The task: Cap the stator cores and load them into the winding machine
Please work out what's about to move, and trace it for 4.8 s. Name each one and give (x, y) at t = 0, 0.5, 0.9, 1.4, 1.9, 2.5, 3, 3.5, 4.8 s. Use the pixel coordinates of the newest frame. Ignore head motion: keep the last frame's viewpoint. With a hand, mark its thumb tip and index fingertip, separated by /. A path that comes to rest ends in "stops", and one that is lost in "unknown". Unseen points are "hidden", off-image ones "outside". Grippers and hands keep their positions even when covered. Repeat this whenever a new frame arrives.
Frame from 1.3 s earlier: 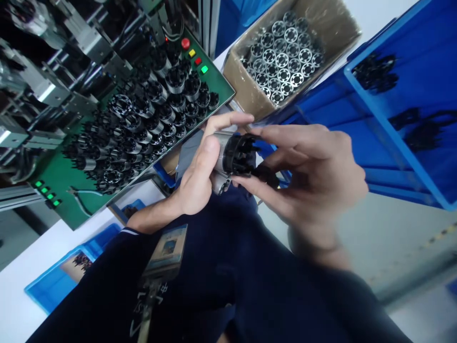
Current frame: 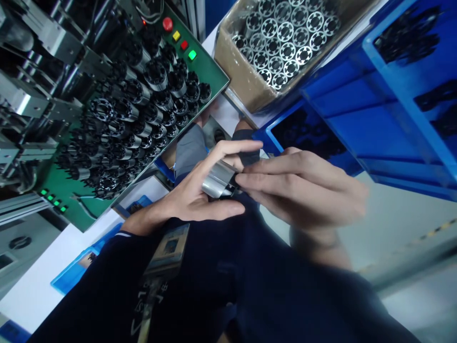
steel stator core: (207, 151) (202, 146) (202, 135) (198, 132) (207, 138) (208, 142) (214, 142) (189, 167) (215, 167)
steel stator core: hidden (208, 176) (212, 167) (209, 165) (212, 170) (213, 172) (233, 167) (203, 191) (213, 184)
black plastic end cap: (235, 183) (206, 145) (209, 132) (210, 129) (215, 136) (216, 140) (220, 128) hidden hidden
black plastic end cap: (255, 172) (249, 168) (225, 166) (222, 164) (225, 169) (226, 172) (245, 157) hidden hidden
right hand: (239, 184)/(234, 184) (245, 165)/(243, 162) (228, 163)/(228, 159) (222, 182)/(219, 159) (226, 186)/(220, 166) (227, 189)/(220, 168) (226, 191)/(248, 152) (203, 201)/(207, 178) (296, 156)/(311, 144)

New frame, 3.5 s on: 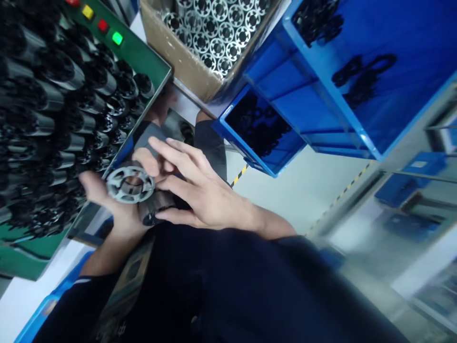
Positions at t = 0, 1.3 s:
steel stator core: (131, 184) (171, 172)
steel stator core: (154, 208) (172, 191)
left hand: (96, 149)/(144, 167) (163, 156)/(181, 165)
right hand: (154, 219)/(158, 189) (253, 141)/(264, 127)

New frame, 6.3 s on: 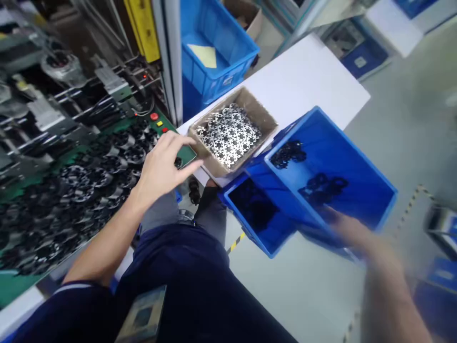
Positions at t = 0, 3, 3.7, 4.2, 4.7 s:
steel stator core: hidden (186, 245) (166, 217) (162, 233) (169, 234)
steel stator core: hidden (182, 280) (172, 243) (165, 263) (167, 266)
black plastic end cap: hidden (202, 252) (171, 214) (172, 232) (179, 234)
black plastic end cap: hidden (221, 262) (187, 239) (185, 255) (189, 257)
left hand: (199, 156)/(194, 141) (186, 252)/(217, 229) (160, 201)/(178, 207) (134, 204)/(182, 220) (143, 208)/(190, 222)
right hand: (309, 217)/(310, 211) (194, 272)/(200, 242) (183, 252)/(181, 252) (181, 273)/(179, 262) (182, 276)/(182, 271)

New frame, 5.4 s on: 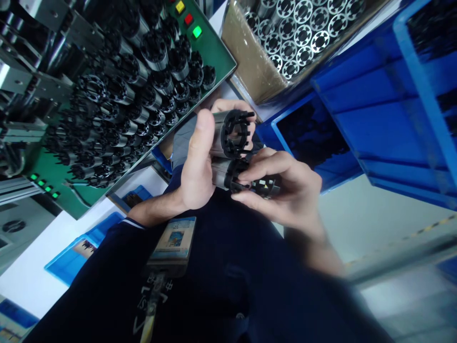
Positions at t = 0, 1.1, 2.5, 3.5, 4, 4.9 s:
steel stator core: (223, 133) (212, 122) (227, 151) (218, 152) (233, 148) (229, 153)
steel stator core: (221, 173) (214, 160) (229, 174) (218, 169) (220, 171) (232, 186)
black plastic end cap: (237, 133) (219, 120) hidden hidden (223, 146) (218, 147)
black plastic end cap: (238, 176) (230, 160) hidden hidden hidden hidden
black plastic end cap: hidden hidden hidden hidden (295, 152) (246, 158)
black plastic end cap: hidden hidden hidden hidden (317, 153) (296, 182)
left hand: (196, 81)/(250, 121) (191, 75)/(225, 101) (234, 133)/(247, 147) (215, 136)/(224, 146) (260, 160)/(241, 143) (229, 142)/(250, 140)
right hand: (227, 197)/(236, 182) (222, 179)/(226, 161) (292, 136)/(290, 130) (285, 142)/(287, 137) (292, 148)/(301, 145) (242, 180)/(241, 157)

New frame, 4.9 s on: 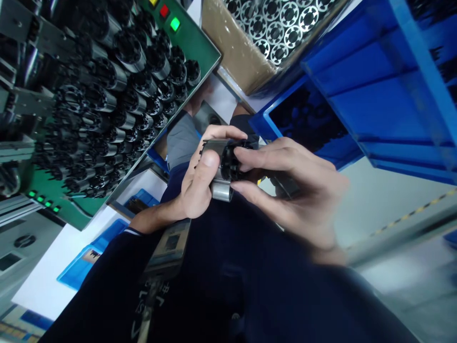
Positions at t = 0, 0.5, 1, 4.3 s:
steel stator core: (214, 156) (217, 158) (190, 141) hidden
steel stator core: (221, 191) (222, 194) (212, 176) hidden
black plastic end cap: (231, 161) (236, 160) (209, 138) hidden
black plastic end cap: (284, 183) (293, 185) (246, 171) hidden
left hand: (211, 147)/(237, 139) (231, 160)/(241, 151) (195, 127)/(215, 135) (71, 135)/(33, 90)
right hand: (231, 183)/(223, 161) (206, 197)/(216, 152) (241, 191)/(248, 177) (395, 24)/(431, 39)

